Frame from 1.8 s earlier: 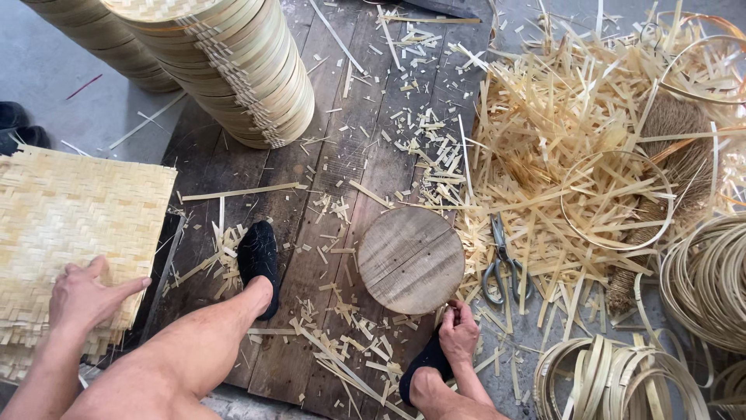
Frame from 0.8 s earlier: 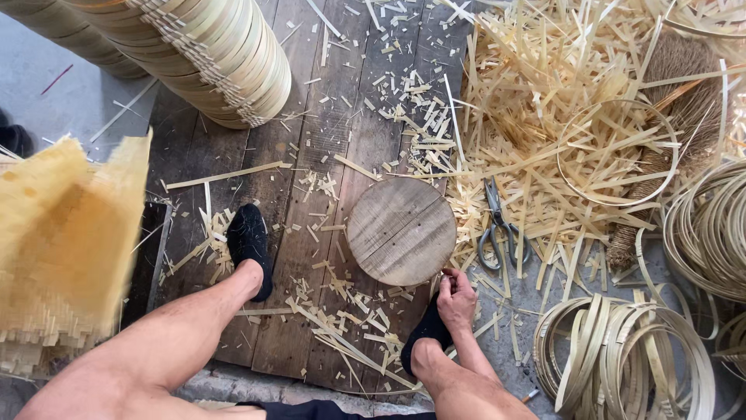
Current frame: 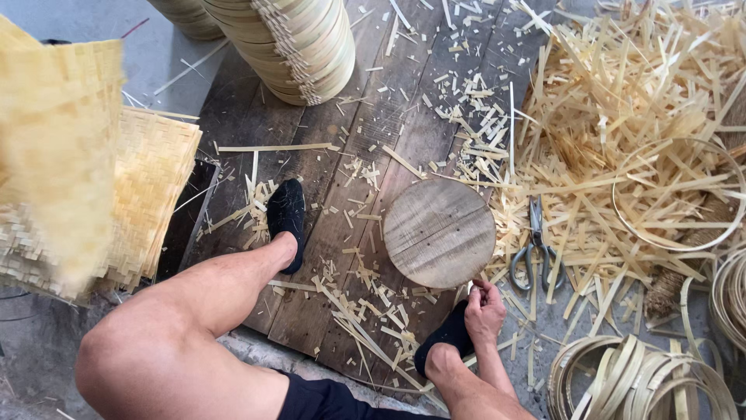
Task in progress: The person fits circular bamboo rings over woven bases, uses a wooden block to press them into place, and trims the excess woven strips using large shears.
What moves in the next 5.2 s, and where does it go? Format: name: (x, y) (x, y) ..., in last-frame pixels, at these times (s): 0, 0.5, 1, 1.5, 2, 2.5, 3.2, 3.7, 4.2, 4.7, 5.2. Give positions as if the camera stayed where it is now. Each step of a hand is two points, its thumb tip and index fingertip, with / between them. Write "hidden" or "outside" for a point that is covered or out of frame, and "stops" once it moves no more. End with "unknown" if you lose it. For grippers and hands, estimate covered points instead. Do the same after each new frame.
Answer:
finely woven square bamboo mat: (21, 52) (44, 97) (449, 203) (450, 232) (451, 231) (452, 233) (463, 226) stops
pale coarsely woven bamboo mat: (68, 157) (331, 212) stops
thin bamboo ring: hidden hidden hidden hidden hidden hidden outside outside outside (598, 369) (546, 346)
thin bamboo ring: hidden hidden hidden hidden hidden hidden hidden hidden hidden outside (635, 390)
left hand: (290, 258)/(296, 251) (284, 256)/(292, 249) (388, 260)/(396, 255) (394, 223)/(389, 217) (403, 220)/(391, 204) (418, 294)/(417, 292) (474, 346)/(468, 346) (528, 314)/(528, 312) (641, 311)/(651, 290) (562, 243)/(563, 279) (522, 202)/(509, 254)
right hand: (475, 288)/(475, 282) (476, 285)/(476, 280) (536, 269)/(503, 255) (494, 266)/(493, 265) (492, 264)/(492, 265) (505, 268)/(515, 266) outside outside (711, 365)/(704, 349) (596, 294)/(606, 277) (515, 245)/(532, 249)

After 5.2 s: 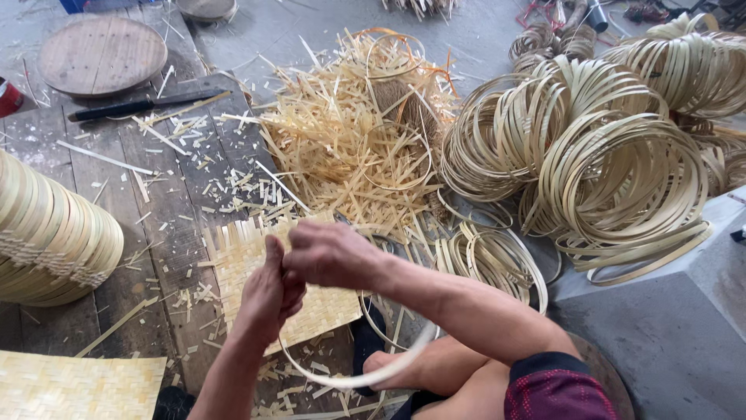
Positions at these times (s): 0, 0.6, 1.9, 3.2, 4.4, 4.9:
thin bamboo ring: (356, 315) (242, 241) (272, 298) (279, 310) (284, 297) (288, 301)
thin bamboo ring: (396, 294) (403, 291) (498, 276) stops
left hand: (263, 243)/(290, 280) (151, 267)/(186, 264) (198, 262)/(193, 284) (192, 295)/(202, 311) (233, 318)/(223, 315) (239, 321)/(233, 320)
right hand: (281, 273)/(294, 266) (382, 308)/(382, 306) (323, 229)/(337, 247) (323, 248)/(333, 267) (331, 276)/(338, 270) (334, 280)/(339, 276)

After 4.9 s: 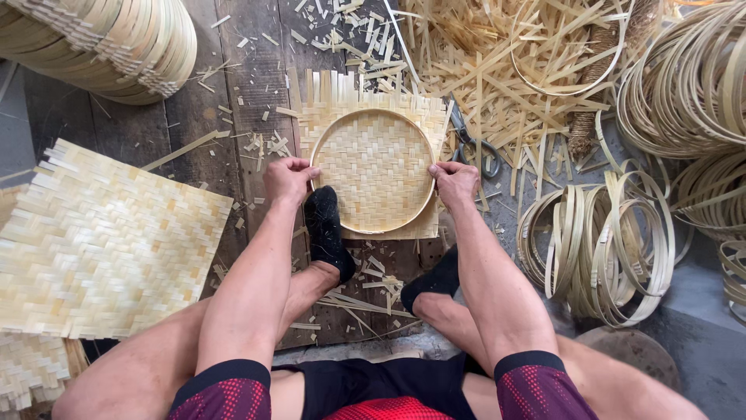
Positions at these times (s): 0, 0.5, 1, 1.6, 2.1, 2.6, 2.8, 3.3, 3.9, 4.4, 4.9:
finely woven square bamboo mat: (372, 166) (372, 166) (369, 165) (367, 162) (367, 163) (370, 165) (369, 173) (405, 120) (381, 159) (377, 161) (386, 173)
thin bamboo ring: (372, 170) (368, 168) (371, 186) (369, 182) (368, 182) (369, 181) (367, 188) (390, 134) (366, 173) (367, 179) (374, 187)
round wooden block: hidden hidden hidden hidden hidden hidden hidden hidden (366, 167) (365, 175) (374, 183)
left hand: (315, 171)/(309, 167) (307, 167)/(302, 163) (363, 127)/(363, 122) (364, 126)/(366, 120) (372, 115)/(359, 131) (359, 110)/(357, 121) (334, 127)/(322, 160) (390, 120)/(357, 107) (366, 227)/(359, 189) (394, 206)/(374, 137) (387, 227)/(397, 163)
right hand: (430, 166)/(436, 163) (428, 168)/(433, 164) (363, 236)/(344, 194) (333, 238)/(333, 203) (381, 118)/(386, 131) (408, 125)/(405, 148) (407, 127)/(405, 150) (578, 106)/(584, 118) (460, 179)/(467, 178) (472, 157)/(477, 152) (476, 160)/(477, 153)

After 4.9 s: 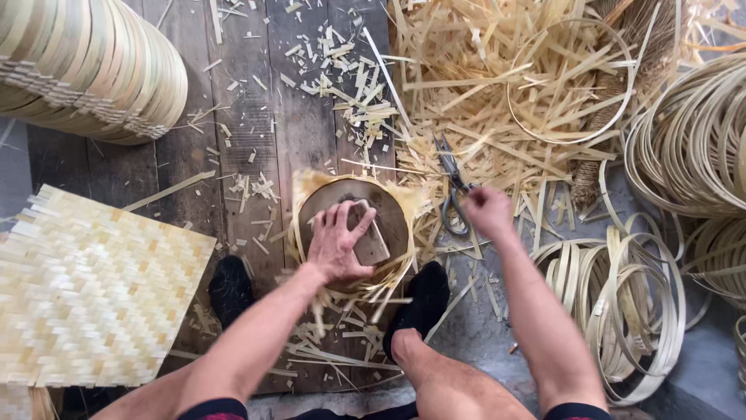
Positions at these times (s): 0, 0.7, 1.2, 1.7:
large metal shears: (456, 187) (453, 218) (437, 242) (425, 217)
left hand: (366, 273)/(376, 210) (375, 262)/(356, 194) (381, 264)/(363, 194) (378, 265)/(364, 196)
right hand: (465, 204)/(468, 196) (459, 250)/(466, 237) (434, 257)/(457, 243) (433, 222)/(451, 218)

